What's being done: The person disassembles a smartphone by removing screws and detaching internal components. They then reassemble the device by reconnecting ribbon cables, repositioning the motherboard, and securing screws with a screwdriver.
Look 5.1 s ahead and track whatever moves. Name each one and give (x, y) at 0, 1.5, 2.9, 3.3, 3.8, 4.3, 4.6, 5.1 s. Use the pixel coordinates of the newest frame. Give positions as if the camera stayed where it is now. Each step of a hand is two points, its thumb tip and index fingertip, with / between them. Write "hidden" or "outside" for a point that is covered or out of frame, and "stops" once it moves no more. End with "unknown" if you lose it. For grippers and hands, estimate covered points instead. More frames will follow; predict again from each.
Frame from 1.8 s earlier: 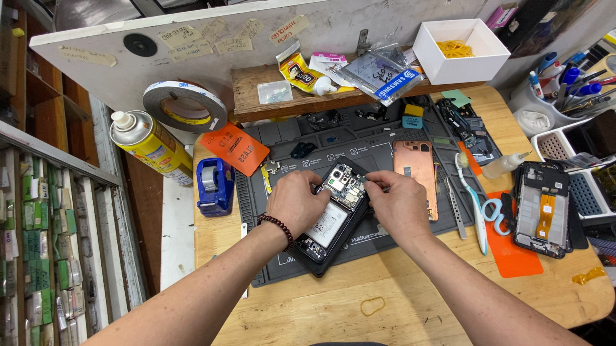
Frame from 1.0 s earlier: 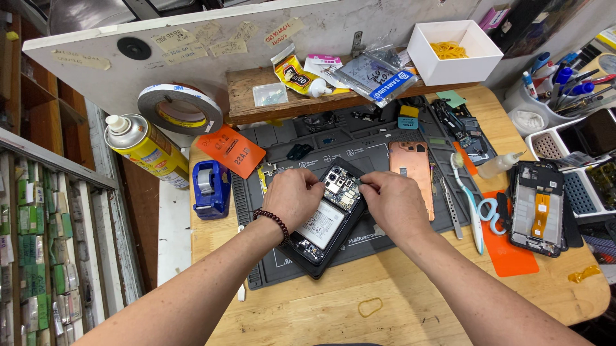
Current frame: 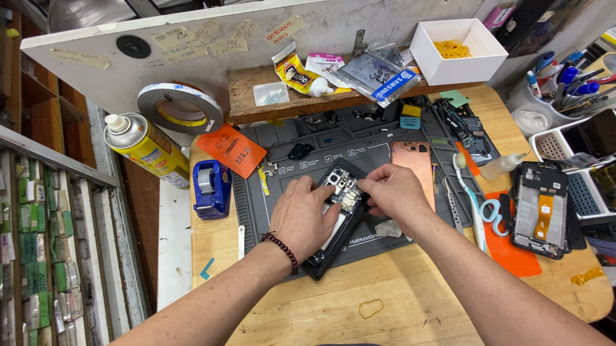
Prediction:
opened smartphone chassis: (336, 213) (316, 228) (315, 237) (314, 237) (319, 236) (318, 238) (317, 240) (322, 242)
black rectangular support pad: (331, 253) (325, 269) (319, 282) stops
left hand: (339, 207)/(331, 192) (326, 223)/(293, 188) (309, 208)/(304, 211) (309, 208)/(304, 210) (318, 215)/(304, 211) (316, 219)/(292, 195) (318, 233)/(310, 197) (321, 234)/(322, 206)
right hand: (359, 184)/(364, 186) (345, 207)/(347, 195) (319, 229)/(322, 206) (318, 229)/(322, 207) (352, 217)/(353, 206) (353, 232)/(355, 216) (341, 233)/(346, 207) (343, 232)/(351, 211)

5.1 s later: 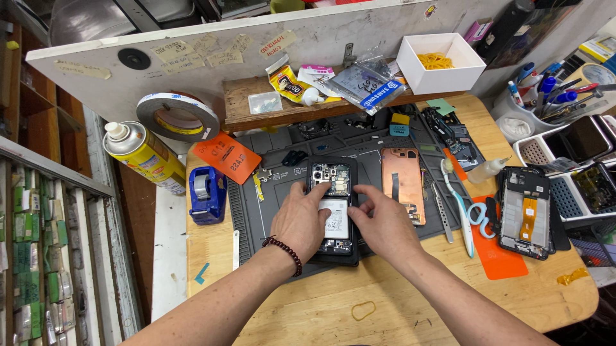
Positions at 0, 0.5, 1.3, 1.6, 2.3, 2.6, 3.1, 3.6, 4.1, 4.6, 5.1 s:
opened smartphone chassis: (333, 208) (335, 209) (335, 201) (342, 198) (327, 224) stops
small circuit board with ribbon cables: (440, 128) (440, 128) (440, 128) (429, 123) (407, 160) (358, 184) (325, 224) (330, 232) (331, 234) (331, 240) (333, 241)
left hand: (327, 213)/(327, 184) (326, 213)/(315, 178) (320, 199)/(296, 160) (330, 178)/(317, 159) (361, 170)/(362, 176) (343, 187)/(341, 185) (330, 220)/(330, 218) (326, 226)/(323, 224) (311, 237)/(315, 226) (318, 244)/(315, 235) (319, 236)/(316, 235)
right hand: (350, 211)/(357, 191) (381, 215)/(380, 210) (435, 142)/(458, 133) (432, 143)/(445, 132) (394, 150)/(397, 152) (361, 177)/(363, 182) (346, 224)/(349, 227) (340, 231)/(343, 232) (335, 231)/(339, 233) (340, 235)/(341, 230) (339, 243)/(339, 227)

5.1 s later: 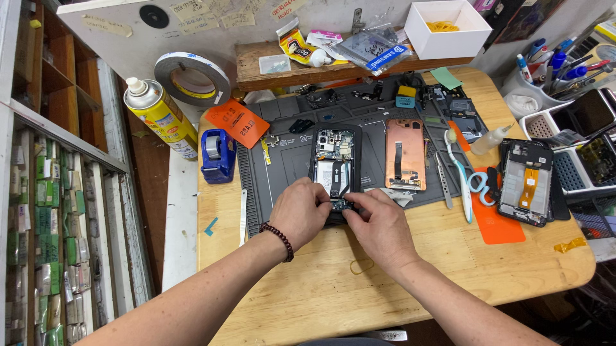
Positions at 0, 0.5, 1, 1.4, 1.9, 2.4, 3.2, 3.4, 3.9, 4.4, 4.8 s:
left hand: (327, 206)/(323, 205) (328, 202)/(326, 201) (331, 217)/(325, 212) (333, 211)/(328, 204) (336, 206)/(331, 203) (335, 207)/(330, 206) (333, 206)/(330, 203) (334, 206)/(327, 197) (334, 210)/(334, 201) (329, 193)/(329, 192) (308, 147)/(297, 137)
right hand: (346, 213)/(346, 198) (347, 214)/(347, 200) (347, 215)/(348, 202) (350, 211)/(351, 200) (353, 206)/(353, 195) (353, 208)/(351, 200) (349, 193)/(358, 199) (349, 192)/(358, 198) (347, 197)/(359, 199) (346, 199)/(357, 206) (357, 199)/(363, 207)

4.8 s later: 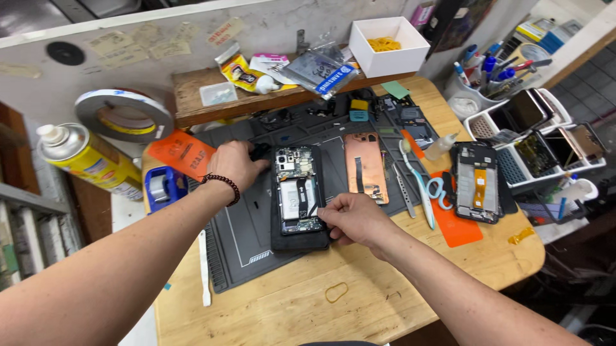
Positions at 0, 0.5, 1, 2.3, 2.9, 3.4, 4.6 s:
small dark phone component: (260, 151) (250, 145) (261, 166) (229, 157) (230, 162) stops
left hand: (265, 164)/(252, 155) (248, 147)/(248, 147) (262, 164)/(266, 168) (234, 165)/(231, 158) (279, 196)/(266, 178) (292, 218)/(270, 178) (292, 210)/(287, 160)
right hand: (320, 212)/(327, 220) (338, 209)/(339, 215) (283, 160)/(286, 162) (367, 162)/(368, 166) (320, 201)/(321, 192) (314, 214)/(322, 191) (385, 178)/(388, 183)

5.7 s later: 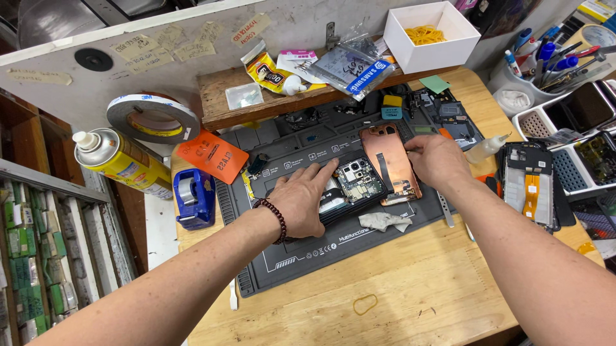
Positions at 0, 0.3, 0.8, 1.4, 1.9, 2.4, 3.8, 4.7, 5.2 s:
opened smartphone chassis: (339, 192) (337, 193) (337, 192) (337, 189) (338, 191) (321, 191) stops
black rectangular support pad: (346, 211) (345, 213) (344, 212) (271, 200) stops
gold precision screwdriver: hidden hidden hidden hidden hidden (411, 136) (395, 153) (348, 158) (356, 166)
left hand: (316, 236)/(335, 160) (317, 235)/(335, 161) (317, 235)/(335, 160) (316, 233)/(334, 160) (317, 233)/(335, 160) (332, 227)/(333, 152) (296, 151)/(295, 139) (304, 192)/(308, 189) (315, 198)/(319, 193)
right hand: (410, 154)/(407, 146) (411, 153)/(409, 148) (417, 157)/(412, 148) (413, 148)/(417, 144) (381, 153)/(368, 149) (397, 136)/(404, 124) (418, 139)/(405, 145) (346, 153)/(360, 120) (353, 161)/(367, 127)

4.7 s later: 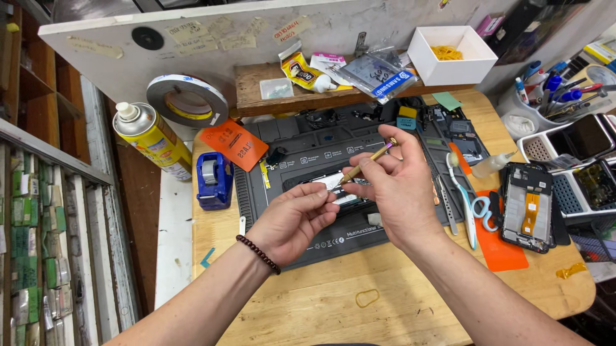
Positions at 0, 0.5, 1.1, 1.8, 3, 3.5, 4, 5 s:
opened smartphone chassis: (332, 187) (332, 187) (332, 187) (332, 187) (319, 200) (319, 198) (319, 197) (340, 190)
gold precision screwdriver: (366, 162) (373, 171) (354, 171) (340, 181) (320, 165) (308, 168) (309, 172) (361, 166)
left hand: (320, 191)/(323, 189) (330, 198)/(333, 193) (316, 202)/(318, 199) (298, 200)/(300, 197) (304, 204)/(302, 157) (318, 219)/(308, 169) (319, 220)/(307, 175) (316, 224)/(305, 180)
right hand: (366, 157)/(380, 129) (372, 165)/(386, 136) (346, 171)/(359, 144) (334, 179)/(341, 162) (313, 174)/(317, 157) (304, 175)/(299, 161) (307, 177)/(307, 162) (351, 166)/(361, 149)

